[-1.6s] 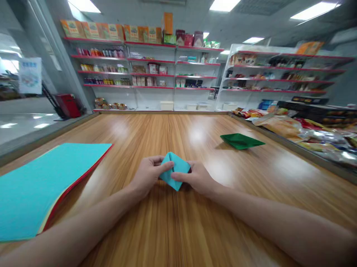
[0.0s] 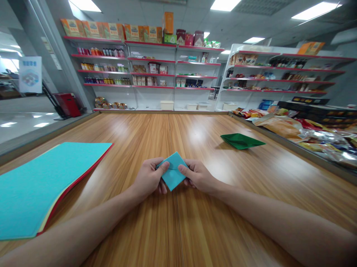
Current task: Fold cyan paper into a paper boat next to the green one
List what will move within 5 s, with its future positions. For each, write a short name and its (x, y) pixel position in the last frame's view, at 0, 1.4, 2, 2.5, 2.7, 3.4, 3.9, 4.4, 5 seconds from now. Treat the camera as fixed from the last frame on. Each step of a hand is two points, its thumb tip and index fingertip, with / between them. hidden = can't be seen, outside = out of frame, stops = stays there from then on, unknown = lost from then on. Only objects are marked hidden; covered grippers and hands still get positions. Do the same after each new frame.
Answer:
folded cyan paper: (173, 171) (176, 165) (173, 182) (166, 194) (167, 197) (166, 193) (167, 197) (169, 191) (172, 166)
left hand: (173, 161)/(170, 172) (179, 167)/(180, 185) (174, 162)/(167, 177) (173, 157)/(163, 179) (175, 158)/(160, 179) (168, 159)/(155, 179) (173, 160)/(161, 179) (171, 157)/(159, 173) (176, 159)/(173, 165)
right hand: (178, 166)/(180, 177) (179, 172)/(186, 187) (174, 172)/(182, 183) (168, 188)/(177, 203) (169, 194)/(178, 206) (166, 202)/(187, 210) (163, 216)/(185, 226) (173, 177)/(185, 197) (174, 172)/(180, 186)

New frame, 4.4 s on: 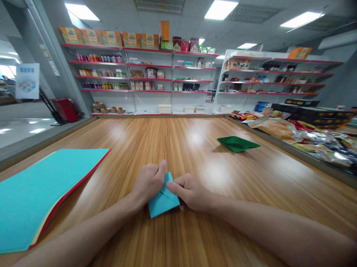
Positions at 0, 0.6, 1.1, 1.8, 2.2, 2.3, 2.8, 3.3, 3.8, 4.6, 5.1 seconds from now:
folded cyan paper: (164, 197) (167, 172) (171, 171) (168, 177) (164, 188) (162, 189) (161, 202) (166, 194) (163, 215) (164, 202) (170, 173)
left hand: (167, 163)/(155, 179) (171, 165)/(168, 171) (174, 171)/(174, 174) (171, 180)/(167, 180) (162, 160)/(158, 179) (162, 160)/(156, 179) (166, 167)/(155, 186) (163, 162)/(152, 179) (173, 171)/(159, 189) (167, 163)/(154, 179) (164, 159)/(162, 176)
right hand: (167, 183)/(180, 203) (169, 178)/(176, 192) (178, 162)/(181, 181) (171, 176)/(176, 188) (165, 181)/(171, 197) (164, 186)/(172, 207) (163, 196)/(178, 223) (167, 184)/(179, 206) (165, 209)/(185, 216) (163, 190)/(181, 207) (181, 161)/(180, 189)

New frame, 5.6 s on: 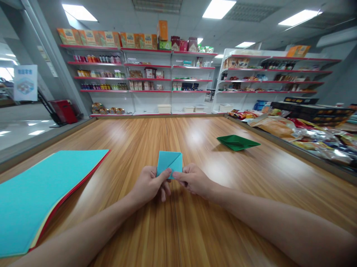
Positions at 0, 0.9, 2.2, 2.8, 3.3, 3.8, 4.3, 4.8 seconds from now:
folded cyan paper: (170, 165) (168, 165) (172, 191) (175, 182) (173, 171) stops
left hand: (174, 170)/(170, 185) (167, 167)/(166, 185) (171, 161)/(160, 180) (172, 164)/(168, 181) (169, 169)/(172, 165) (172, 167)/(175, 166) (171, 162)/(173, 163) (171, 163)/(171, 164)
right hand: (172, 173)/(184, 186) (171, 179)/(180, 201) (174, 199)/(189, 216) (182, 165)/(189, 182) (180, 167)/(176, 172) (178, 166)/(175, 167) (177, 162)/(174, 163) (176, 162)/(174, 164)

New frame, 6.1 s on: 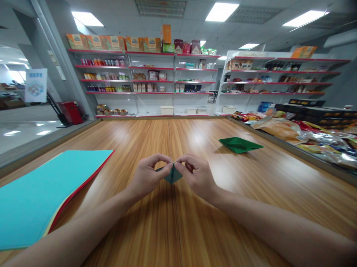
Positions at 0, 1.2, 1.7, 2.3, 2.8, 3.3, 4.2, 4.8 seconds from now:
folded cyan paper: (173, 174) (175, 178) (175, 179) (175, 178) (172, 166) (170, 168) (175, 162) (176, 162)
left hand: (171, 165)/(172, 165) (169, 164)/(169, 165) (175, 169)/(176, 166) (173, 168)/(177, 168) (161, 156)/(161, 154) (156, 155)/(156, 153) (162, 159)/(159, 159) (162, 157)/(162, 158)
right hand: (178, 164)/(176, 167) (180, 162)/(179, 166) (178, 167)/(177, 165) (178, 166)/(178, 169) (188, 154)/(188, 158) (187, 157)/(185, 158) (189, 154)/(185, 153) (191, 153)/(188, 153)

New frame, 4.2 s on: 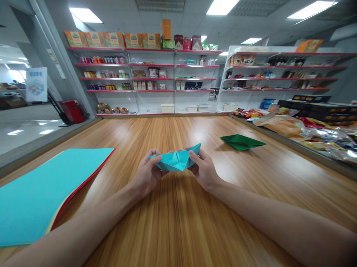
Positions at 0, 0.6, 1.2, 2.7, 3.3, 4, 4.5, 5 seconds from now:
folded cyan paper: (176, 160) (177, 160) (176, 162) (179, 173) (181, 172) (180, 173) (179, 174) (177, 181)
left hand: (163, 156)/(159, 157) (163, 155)/(162, 156) (174, 175)/(160, 163) (177, 170)/(170, 185) (179, 169)/(181, 181) (181, 169)/(185, 173) (169, 157)/(187, 171) (184, 169)/(188, 165)
right hand: (191, 152)/(186, 150) (192, 150)/(189, 150) (183, 185)/(187, 156) (181, 170)/(188, 179) (180, 169)/(181, 175) (177, 166)/(174, 168) (180, 167)/(181, 174) (177, 172)/(174, 177)

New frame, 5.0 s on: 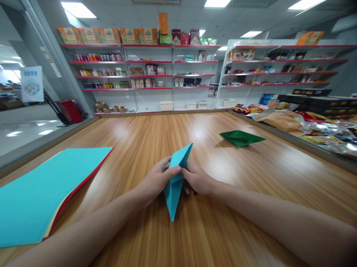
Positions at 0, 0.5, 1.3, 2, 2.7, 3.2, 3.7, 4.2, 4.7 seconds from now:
folded cyan paper: (176, 178) (177, 182) (176, 183) (179, 176) (183, 164) (185, 165) (184, 177) (185, 180) (183, 184)
left hand: (182, 166)/(187, 161) (189, 172)/(184, 163) (187, 171)/(185, 184) (181, 167)/(181, 186) (178, 166)/(184, 175) (184, 180)/(175, 194) (187, 187)/(174, 208) (183, 176)/(175, 197) (175, 168)/(163, 188)
right hand: (175, 169)/(173, 175) (175, 176)/(179, 180) (173, 170)/(179, 182) (178, 162)/(181, 176) (189, 151)/(189, 165) (188, 152)/(187, 158) (182, 161)/(182, 168) (179, 165)/(180, 176) (176, 168)/(176, 179)

